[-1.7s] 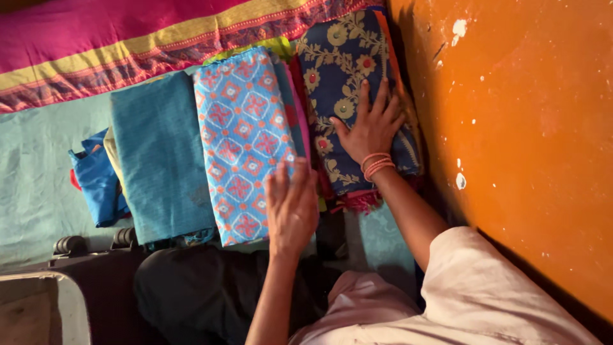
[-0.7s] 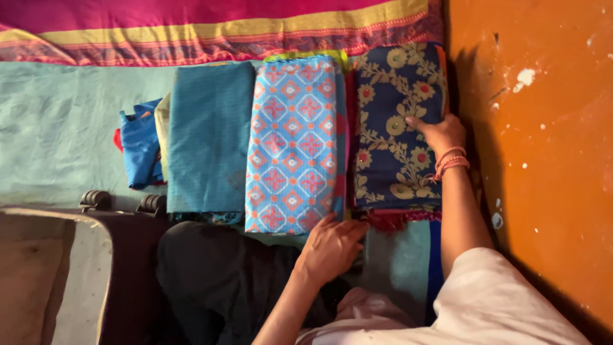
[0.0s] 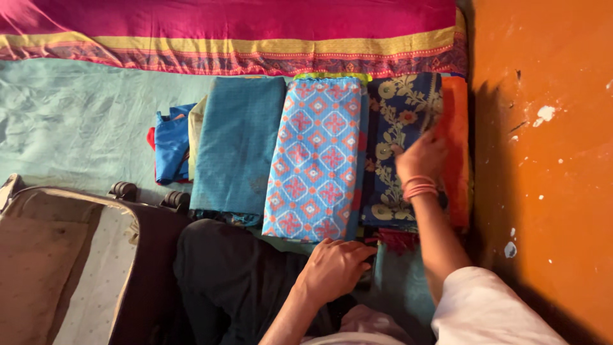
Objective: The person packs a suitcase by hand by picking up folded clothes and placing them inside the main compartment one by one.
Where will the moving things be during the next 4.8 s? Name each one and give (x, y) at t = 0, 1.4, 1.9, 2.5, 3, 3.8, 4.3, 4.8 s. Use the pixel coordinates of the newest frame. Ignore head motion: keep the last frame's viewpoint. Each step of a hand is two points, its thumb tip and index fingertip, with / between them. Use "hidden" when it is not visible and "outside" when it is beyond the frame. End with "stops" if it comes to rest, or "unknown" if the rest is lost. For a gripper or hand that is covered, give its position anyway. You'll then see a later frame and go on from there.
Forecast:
navy folded sari with gold flowers: (402, 151) (404, 155) (389, 152) (401, 147) (428, 126) (230, 266) (227, 271) (221, 281)
left hand: (369, 268)/(373, 251) (375, 267)/(382, 252) (372, 266)/(377, 249) (373, 263)/(377, 247) (332, 253)/(339, 238) (189, 293)/(208, 261) (194, 290)/(213, 265) (199, 291)/(218, 260)
right hand: (394, 147)/(435, 128) (395, 144)/(435, 124) (375, 145)/(379, 121) (389, 144)/(416, 120) (425, 114)/(448, 100) (236, 234)/(231, 218) (186, 292)/(156, 245) (205, 302)/(168, 288)

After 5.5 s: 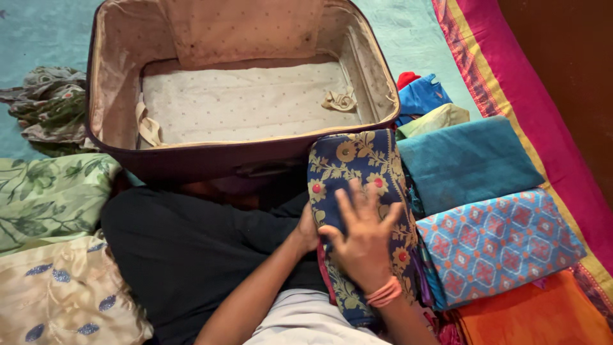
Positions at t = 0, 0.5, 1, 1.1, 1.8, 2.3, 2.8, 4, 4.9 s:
navy folded sari with gold flowers: (362, 225) (362, 228) (369, 226) (367, 226) (346, 176) outside (192, 77) (202, 94) (198, 92)
left hand: (322, 193)/(344, 189) (352, 220)/(358, 201) (352, 219)/(355, 196) (352, 218)/(352, 194) (332, 192)/(324, 155) outside (182, 85)/(151, 59) (179, 135)/(174, 135) (158, 85)/(150, 88)
right hand: (323, 226)/(343, 189) (367, 209)/(384, 178) (388, 205)/(408, 187) (387, 208)/(407, 188) (395, 200)/(400, 156) outside (209, 83)/(213, 52) (224, 109)/(241, 102) (222, 124)/(221, 80)

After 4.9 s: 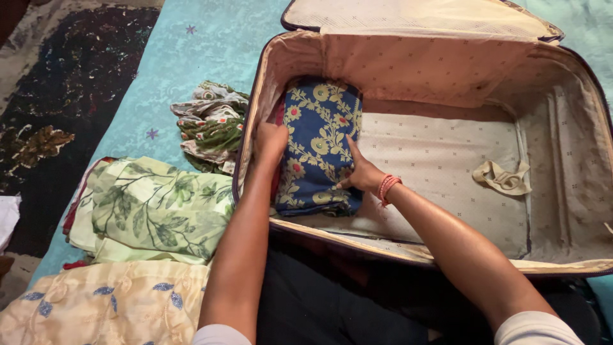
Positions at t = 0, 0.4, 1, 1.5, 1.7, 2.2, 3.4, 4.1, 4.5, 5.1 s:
cream suitcase strap: hidden (302, 107) (300, 137) (317, 153) (294, 137) (299, 137) (321, 156) stops
left hand: (282, 128)/(274, 126) (306, 111)/(291, 81) (329, 145)/(328, 120) (316, 129)/(316, 114) (327, 162)/(322, 129) (323, 168)/(321, 128) (333, 149)/(332, 123) (435, 235)/(435, 214) (464, 259)/(468, 239) outside
right hand: (337, 187)/(347, 133) (338, 188)/(347, 134) (330, 199)/(341, 143) (337, 183)/(343, 146) (336, 186)/(342, 148) (391, 155)/(393, 150) (478, 237)/(473, 245) outside outside outside

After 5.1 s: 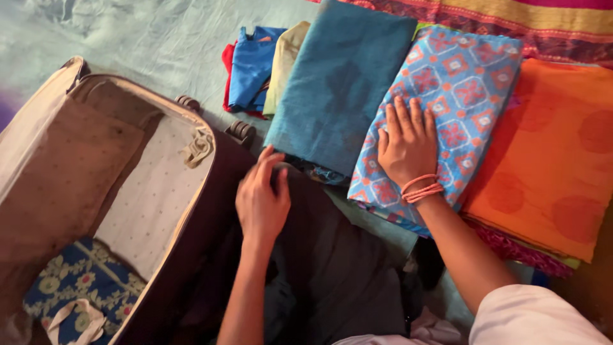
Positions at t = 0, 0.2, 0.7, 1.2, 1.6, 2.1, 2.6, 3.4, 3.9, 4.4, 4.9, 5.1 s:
teal folded sari: (340, 86) (340, 86) (344, 81) (347, 77) (330, 89) (322, 91) (322, 92) (318, 90) (318, 89) (293, 94) (313, 90) (311, 88)
left hand: (284, 169)/(279, 156) (287, 137)/(273, 121) (298, 126)/(280, 111) (324, 151)/(328, 141) (283, 137)/(263, 110) (284, 144)/(285, 122) (288, 142)/(288, 124) (286, 146)/(286, 124) (284, 144)/(285, 124) (285, 145)/(285, 126) (280, 145)/(278, 126) (272, 152)/(268, 132)
right hand: (381, 131)/(391, 106) (381, 130)/(389, 107) (376, 131)/(384, 107) (373, 132)/(380, 111) (367, 136)/(373, 108) (335, 128)/(368, 104) (330, 112)/(357, 76) (351, 130)/(369, 97) (332, 108)/(378, 84) (308, 126)/(302, 95) (340, 104)/(358, 86) (336, 86)/(346, 67)

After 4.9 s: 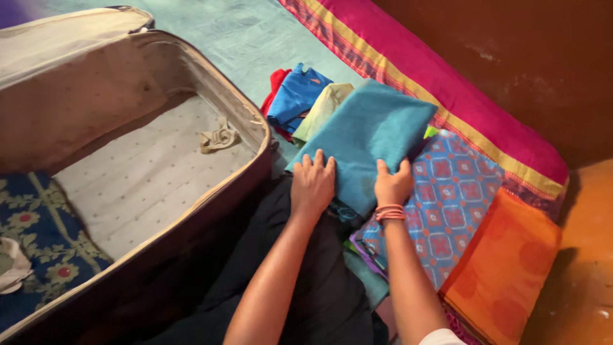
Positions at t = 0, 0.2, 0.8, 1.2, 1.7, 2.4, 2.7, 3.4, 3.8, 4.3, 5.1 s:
teal folded sari: (364, 142) (372, 141) (324, 143) (105, 121) (115, 198) (115, 202) (114, 200) (100, 195) stops
left hand: (326, 173)/(330, 157) (327, 176)/(330, 158) (242, 217)/(226, 177) (54, 204)/(15, 159) (94, 233)/(54, 215) (127, 258)/(123, 216) (132, 270)/(130, 219) (127, 269)/(123, 216) (124, 265)/(123, 213) (110, 262)/(105, 221) (333, 232)/(343, 210)
right hand: (379, 162)/(398, 155) (392, 148)/(404, 138) (355, 165)/(362, 140) (129, 137)/(135, 105) (157, 200)/(151, 162) (182, 237)/(139, 218) (188, 233)/(139, 219) (160, 212)/(144, 183) (170, 206)/(177, 202) (183, 218)/(189, 194) (366, 215)/(391, 193)

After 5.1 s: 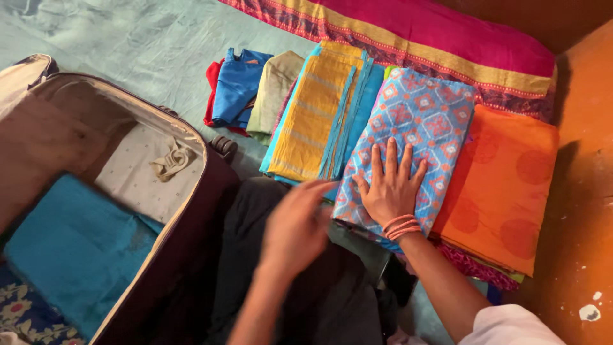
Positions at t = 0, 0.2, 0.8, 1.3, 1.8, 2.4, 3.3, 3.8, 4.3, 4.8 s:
light blue folded sari with pink diamond pattern: (407, 153) (407, 153) (417, 152) (408, 157) (396, 184) (391, 188) (370, 188) (246, 137) (142, 201) (36, 171)
left hand: (321, 211)/(324, 186) (365, 200)/(351, 174) (365, 205)/(366, 190) (368, 203)/(357, 183) (360, 195)/(359, 186) (363, 213)/(363, 184) (309, 238)/(319, 202) (176, 290)/(161, 232) (86, 271)/(80, 249) outside
right hand: (357, 177)/(376, 146) (360, 175)/(379, 148) (382, 165)/(391, 146) (419, 160)/(418, 149) (404, 171)/(407, 163) (422, 167)/(433, 153) (393, 178)/(398, 148) (250, 175)/(245, 120) (127, 179)/(106, 138) (7, 129)/outside

